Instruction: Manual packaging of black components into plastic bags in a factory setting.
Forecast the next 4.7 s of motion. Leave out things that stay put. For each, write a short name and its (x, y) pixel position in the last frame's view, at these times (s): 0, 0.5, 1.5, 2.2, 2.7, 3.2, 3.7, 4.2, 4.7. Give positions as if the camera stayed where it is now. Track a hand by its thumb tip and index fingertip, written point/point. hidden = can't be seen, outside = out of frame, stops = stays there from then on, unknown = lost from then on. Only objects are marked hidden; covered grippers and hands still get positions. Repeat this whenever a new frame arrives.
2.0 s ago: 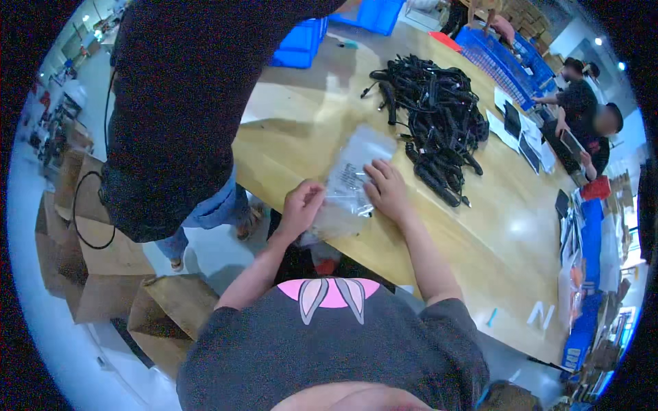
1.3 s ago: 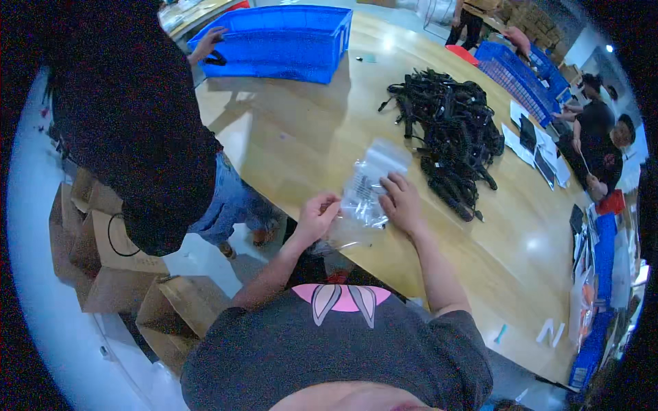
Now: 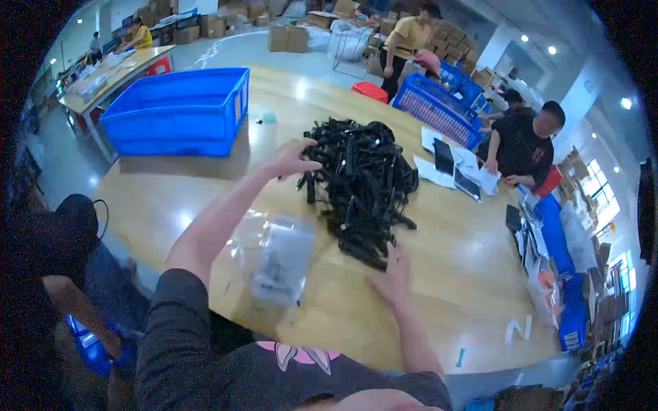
bunch of black coiled cables: (360, 200) (361, 184) (370, 180) (232, 52) (40, 286) (107, 335) (142, 314) (152, 321) (152, 321)
left hand: (315, 167)/(310, 142) (354, 157)/(343, 133) (392, 145)/(399, 143) outside unknown
right hand: (369, 273)/(392, 243) (363, 238)/(389, 204) (372, 195)/(397, 165) (250, 42)/outside unknown

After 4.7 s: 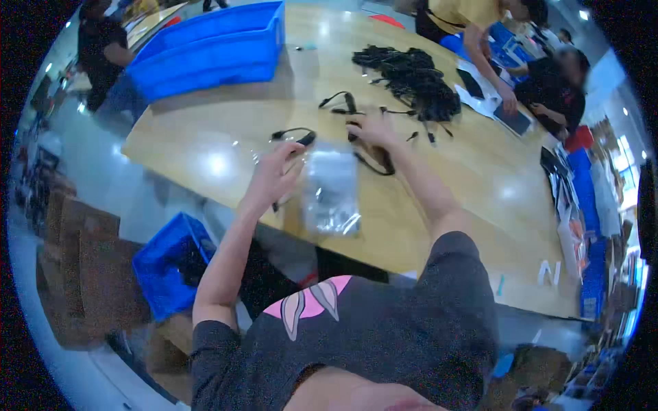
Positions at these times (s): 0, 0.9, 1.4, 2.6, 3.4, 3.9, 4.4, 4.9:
bunch of black coiled cables: (422, 87) (407, 96) (417, 145) (419, 158) (464, 24) (157, 154) (163, 259) (189, 260)
left hand: (300, 164)/(299, 146) (365, 134)/(363, 109) (399, 171)/(399, 137) (415, 116)/(429, 128) outside (48, 202)/(55, 172) (129, 277)/(131, 264) (149, 260)/(151, 254)
right hand: (349, 129)/(349, 118) (397, 59)/(402, 64) (415, 115)/(415, 112) (432, 142)/(428, 127) outside unknown

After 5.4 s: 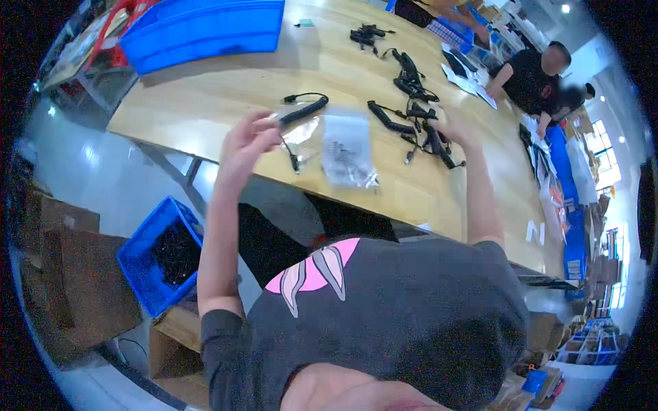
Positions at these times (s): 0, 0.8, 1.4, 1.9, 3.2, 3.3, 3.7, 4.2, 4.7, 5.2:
bunch of black coiled cables: (419, 123) (426, 118) (380, 101) (380, 107) (396, 114) (402, 116) (416, 107) (422, 148) (425, 131) (396, 13)
left hand: (273, 132)/(271, 112) (398, 116)/(391, 114) (372, 94)/(378, 93) (375, 97)/(382, 94) (402, 88)/(407, 94) (406, 88)/(410, 93) (429, 83)/(432, 88) (440, 123)/(437, 127) (438, 109)/(432, 106) (406, 12)/outside
right hand: (424, 122)/(434, 103) (420, 128)/(422, 114) (369, 57)/(364, 56) (354, 41)/(358, 38) (399, 82)/(396, 85) (396, 90)/(391, 84) (428, 80)/(426, 75) (444, 130)/(447, 122) (441, 112)/(432, 106) (422, 7)/outside

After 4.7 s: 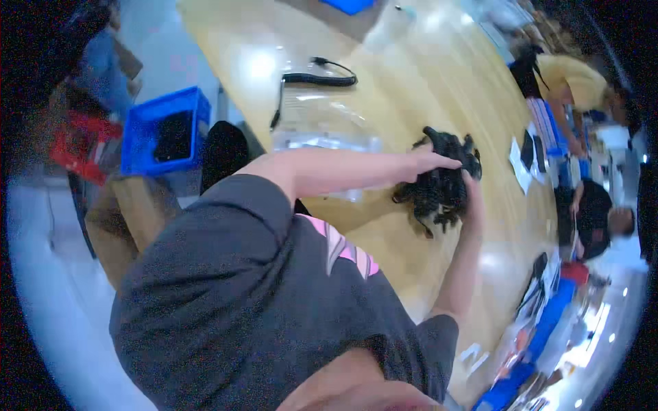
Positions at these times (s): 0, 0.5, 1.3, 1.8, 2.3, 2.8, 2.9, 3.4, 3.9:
stack of clear zip bags: (324, 166) (324, 166) (324, 166) (324, 166) (316, 168) (373, 175) (391, 177) (438, 202) (438, 202)
bunch of black coiled cables: (442, 180) (454, 19) (135, 138) (161, 141) stops
clear zip bag: hidden hidden hidden (302, 109) (302, 109) (302, 109) (302, 109) (302, 109) (373, 149)
clear zip bag: hidden hidden hidden hidden hidden (328, 153) (328, 153) (323, 159) (393, 189)
left hand: (460, 164)/(459, 158) outside (112, 141)/(120, 125) (183, 93)/(191, 88) (283, 168)/(284, 137) (285, 118)/(284, 103) (284, 95)/(280, 80) (300, 87)/(294, 74) (302, 83)/(296, 76)
right hand: (464, 170)/(463, 159) (478, 12)/(491, 5) (114, 138)/(118, 129) (235, 151)/(236, 141) (358, 169)/(371, 151) (397, 183)/(409, 164) (411, 184)/(420, 167) (336, 131)/(336, 114) (411, 163)/(411, 152)

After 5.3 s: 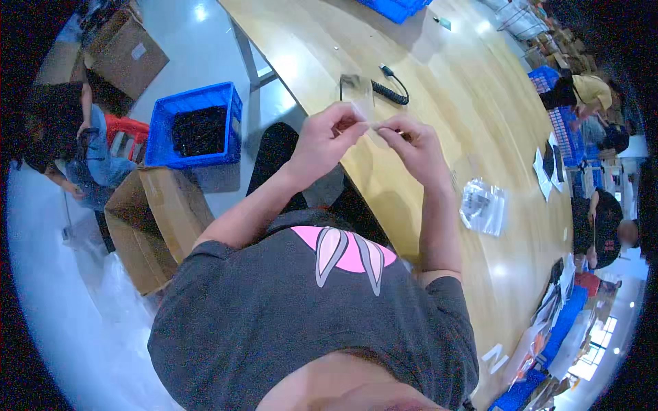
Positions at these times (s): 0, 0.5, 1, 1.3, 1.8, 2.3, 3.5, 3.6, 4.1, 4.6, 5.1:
single black coiled cable: (380, 89) (380, 89) (380, 89) (369, 82) (368, 99) (376, 91) (425, 119) (426, 121) (424, 137) (425, 184) (440, 177)
clear zip bag: (362, 108) (346, 133) (317, 153) (315, 159) (314, 161) (261, 72) (413, 134) (410, 139) (410, 172) (418, 197) (437, 194)
left hand: (365, 127)/(358, 122) (329, 144)/(323, 142) (298, 164)/(308, 155) (297, 169)/(300, 163) (296, 167)/(298, 162) (255, 77)/(261, 68) (387, 134)/(400, 135) (382, 142)/(393, 146) (395, 161)/(399, 158) (402, 191)/(409, 188) (430, 168)/(437, 165)
right hand: (382, 133)/(381, 131) (332, 157)/(345, 156) (327, 149)/(332, 153) (342, 97)/(359, 89) (376, 105)/(380, 92) (381, 106)/(387, 95) (414, 135)/(416, 123) (415, 137)/(416, 123) (430, 165)/(435, 150) (444, 188)/(443, 184) (447, 164)/(448, 155)

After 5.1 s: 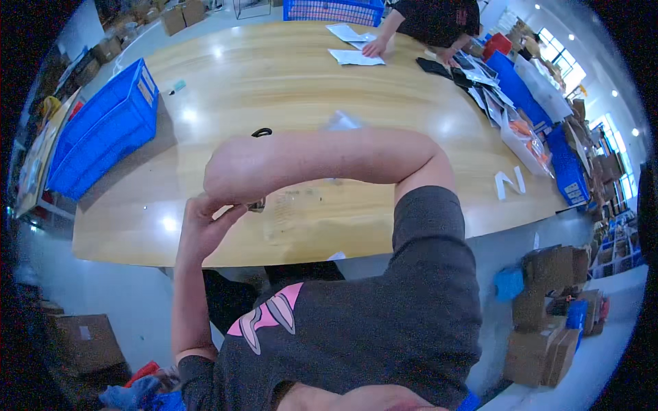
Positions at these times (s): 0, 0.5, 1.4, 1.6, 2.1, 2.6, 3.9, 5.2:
single black coiled cable: (255, 203) (253, 205) (215, 215) (225, 220) (220, 228) (220, 223) (161, 180) (132, 224)
clear zip bag: (262, 218) (263, 211) (224, 207) (229, 210) (228, 219) (228, 220) (159, 181) (132, 224)
left hand: (242, 210)/(243, 201) (236, 206)/(233, 201) (191, 194)/(186, 187) (195, 199)/(196, 189) (197, 212)/(200, 208) (201, 212)/(203, 210) (144, 193)/(146, 189) (210, 218)/(205, 219)
right hand: (241, 196)/(236, 189) (245, 194)/(233, 185) (219, 177)/(220, 171) (218, 173)/(217, 170) (230, 185)/(233, 185) (226, 196)/(231, 192) (317, 164)/(313, 154) (235, 186)/(240, 186)

